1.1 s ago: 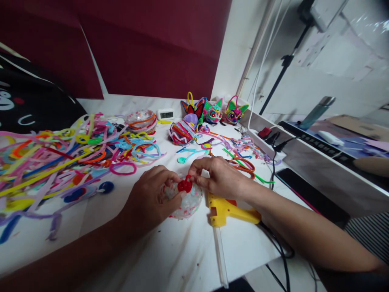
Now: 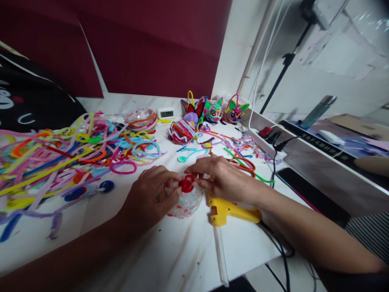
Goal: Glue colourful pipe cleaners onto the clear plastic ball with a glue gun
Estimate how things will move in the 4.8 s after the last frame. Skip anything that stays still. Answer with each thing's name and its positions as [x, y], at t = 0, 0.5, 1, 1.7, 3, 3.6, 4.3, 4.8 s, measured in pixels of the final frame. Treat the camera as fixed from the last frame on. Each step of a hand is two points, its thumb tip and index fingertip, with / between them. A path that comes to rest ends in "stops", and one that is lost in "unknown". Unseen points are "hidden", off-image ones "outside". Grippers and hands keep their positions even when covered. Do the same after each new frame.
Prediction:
left hand: [175, 187]/[180, 184] [175, 188]/[180, 182] [177, 189]/[180, 183] [178, 185]/[178, 184] [172, 186]/[179, 185] [172, 184]/[180, 184] [175, 203]/[181, 183] [176, 199]/[181, 181]
right hand: [194, 181]/[186, 183] [195, 184]/[190, 184] [195, 180]/[192, 183] [192, 179]/[191, 188] [186, 188]/[194, 194] [187, 186]/[195, 193] [187, 204]/[190, 190] [189, 193]/[182, 180]

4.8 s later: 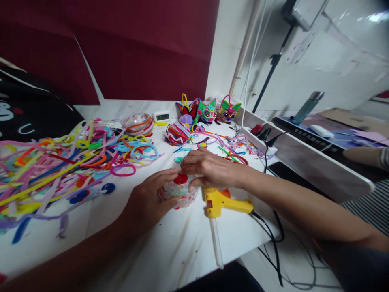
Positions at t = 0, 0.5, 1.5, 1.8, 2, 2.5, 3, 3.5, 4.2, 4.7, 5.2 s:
clear plastic ball: [178, 191] [177, 191] [174, 184] stops
red pipe cleaner coil: [181, 178] [178, 178] [174, 172] stops
yellow glue gun: [217, 202] [217, 202] [217, 202] [217, 200] [215, 199] [207, 199] [200, 201] [201, 200] [198, 201] [195, 201] [198, 201]
left hand: [174, 196]/[178, 179] [172, 194]/[174, 179] [166, 196]/[175, 175] [165, 195]/[174, 174] [166, 195]/[174, 174] [167, 197]/[174, 180] [166, 197]/[173, 183] [164, 197]/[174, 181] [163, 196]/[171, 183] stops
right hand: [186, 190]/[180, 179] [189, 186]/[178, 179] [197, 177]/[181, 162] [228, 209]/[217, 189] [228, 210]/[219, 199] [212, 214]/[209, 203] [205, 230]/[201, 206] [205, 228]/[196, 202] [203, 231]/[192, 204] [204, 226]/[192, 205] [210, 223]/[196, 203]

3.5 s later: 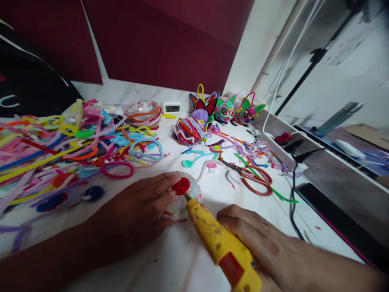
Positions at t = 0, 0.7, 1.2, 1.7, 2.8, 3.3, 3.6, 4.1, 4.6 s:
yellow glue gun: [224, 245] [221, 249] [217, 250] [221, 249] [219, 253] [214, 257] [219, 255] [222, 250] [224, 250]
right hand: outside/[213, 241] outside/[207, 243] outside/[206, 243] outside/[212, 240] outside/[207, 236] outside/[204, 244] [237, 291]/[210, 239] [238, 285]/[211, 235] [246, 289]/[213, 236]

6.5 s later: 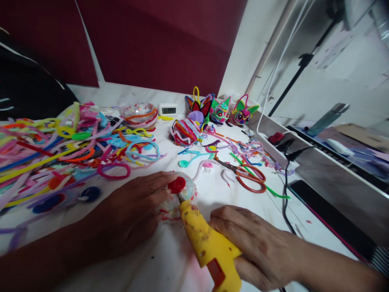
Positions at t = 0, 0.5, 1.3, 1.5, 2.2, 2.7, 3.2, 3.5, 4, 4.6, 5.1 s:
yellow glue gun: [211, 245] [212, 246] [210, 247] [211, 247] [213, 247] [215, 245] [213, 244] [216, 240] [221, 214] [217, 224] [217, 224]
right hand: [229, 278]/[203, 233] [229, 276]/[205, 234] [225, 282]/[202, 235] [225, 280]/[203, 236] [228, 276]/[205, 235] [237, 276]/[210, 234] [235, 274]/[206, 231] [239, 269]/[211, 229] [230, 229]/[219, 210] [197, 201]/[189, 192] [183, 188]/[178, 186]

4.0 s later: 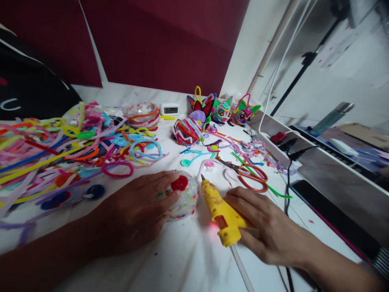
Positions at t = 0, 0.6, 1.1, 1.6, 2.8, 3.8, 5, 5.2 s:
yellow glue gun: [222, 213] [219, 223] stops
left hand: [156, 211]/[183, 197] [160, 210]/[182, 195] [161, 211]/[181, 198] [162, 211]/[181, 198] [160, 209]/[178, 195] [154, 196]/[165, 178] [159, 207]/[177, 193] [166, 205]/[178, 194]
right hand: [232, 227]/[221, 208] [200, 199]/[192, 190] [185, 186]/[180, 185] [183, 186]/[178, 180] [195, 197]/[178, 186] [212, 182]/[206, 177] [192, 182]/[181, 186] [191, 181]/[176, 173]

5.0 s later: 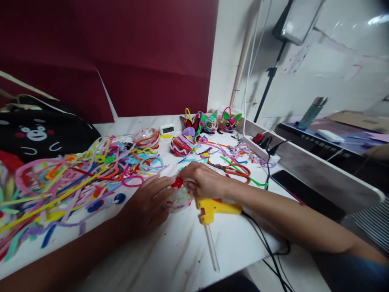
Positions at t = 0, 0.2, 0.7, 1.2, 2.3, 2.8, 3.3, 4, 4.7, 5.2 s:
clear plastic ball: [180, 193] [179, 193] [176, 201] stops
red pipe cleaner coil: [177, 182] [177, 183] [175, 189] [173, 191] stops
yellow glue gun: [211, 207] [211, 207] [211, 207] [209, 206] [205, 177] [209, 178] [210, 177] [206, 176] stops
left hand: [165, 203]/[177, 191] [170, 201]/[177, 192] [170, 202]/[176, 196] [167, 209]/[171, 202] [166, 216]/[174, 203] [166, 216]/[175, 203] [166, 216]/[174, 204] [165, 215]/[174, 203] [165, 216]/[174, 203] [163, 218]/[174, 203]
right hand: [188, 183]/[180, 187] [186, 182]/[175, 178] [183, 190]/[172, 180] [220, 213]/[209, 197] [209, 182]/[203, 200] [213, 182]/[210, 204] [214, 182]/[204, 200] [208, 179]/[201, 198] [207, 178]/[198, 197] [207, 178]/[198, 196]

